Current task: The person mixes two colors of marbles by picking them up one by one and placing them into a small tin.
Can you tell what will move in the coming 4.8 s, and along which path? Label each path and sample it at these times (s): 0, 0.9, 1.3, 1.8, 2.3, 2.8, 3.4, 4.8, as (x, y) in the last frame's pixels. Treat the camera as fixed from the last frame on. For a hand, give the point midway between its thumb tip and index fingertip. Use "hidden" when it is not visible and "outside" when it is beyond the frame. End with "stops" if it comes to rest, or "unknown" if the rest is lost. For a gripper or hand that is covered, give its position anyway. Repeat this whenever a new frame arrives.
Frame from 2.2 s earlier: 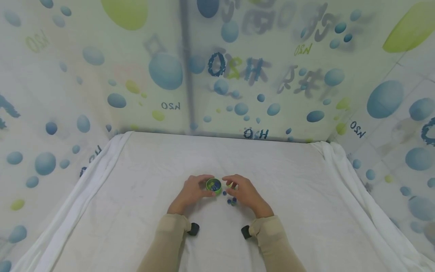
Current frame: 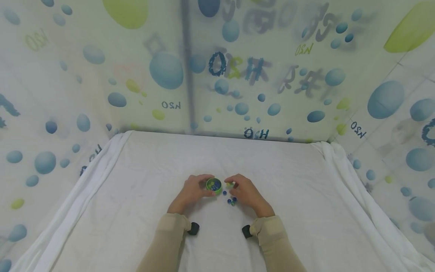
green glass marble: (231, 186) (224, 184) (220, 184) (217, 183) (216, 183) hidden hidden hidden
right hand: (224, 186) (219, 185) (216, 186) (215, 187) (215, 186) (219, 185) stops

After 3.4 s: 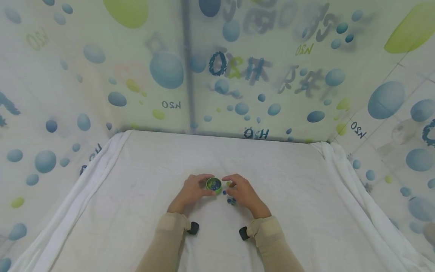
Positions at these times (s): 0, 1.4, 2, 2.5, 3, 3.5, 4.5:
green glass marble: (229, 187) (229, 186) (229, 184) (224, 183) (221, 182) (219, 182) hidden

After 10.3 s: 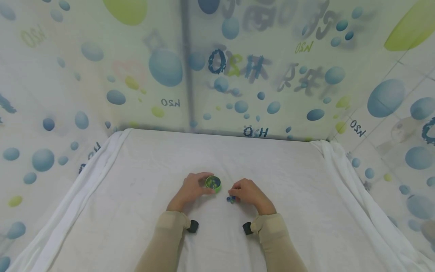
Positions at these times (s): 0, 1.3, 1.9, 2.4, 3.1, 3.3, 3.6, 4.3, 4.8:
dark blue marble: (234, 197) (232, 184) (224, 179) (221, 177) (216, 182) hidden hidden hidden hidden
right hand: (226, 194) (224, 185) (220, 181) (217, 180) (216, 179) (217, 179) (217, 181) (221, 193) (225, 197)

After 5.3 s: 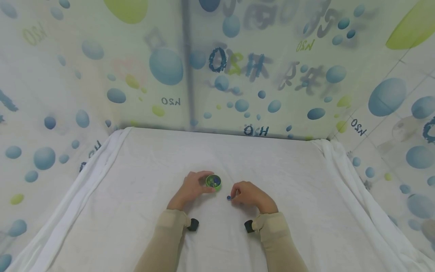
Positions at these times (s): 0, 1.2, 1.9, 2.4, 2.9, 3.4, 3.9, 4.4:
green glass marble: (232, 199) (230, 187) (226, 180) (222, 178) (220, 177) hidden hidden hidden
right hand: (229, 201) (227, 188) (222, 181) (219, 179) (218, 179) (218, 179) (218, 185) (220, 191)

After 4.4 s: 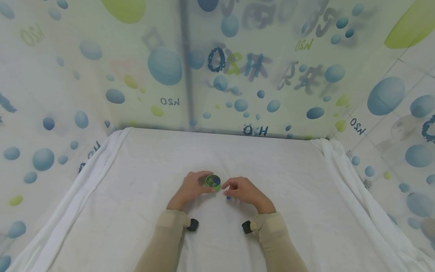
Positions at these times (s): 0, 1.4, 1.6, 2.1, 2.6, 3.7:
dark blue marble: (228, 198) (228, 197) (228, 196) (226, 187) (224, 180) (220, 176)
right hand: (219, 191) (223, 197) (223, 197) (221, 188) (220, 181) (218, 177)

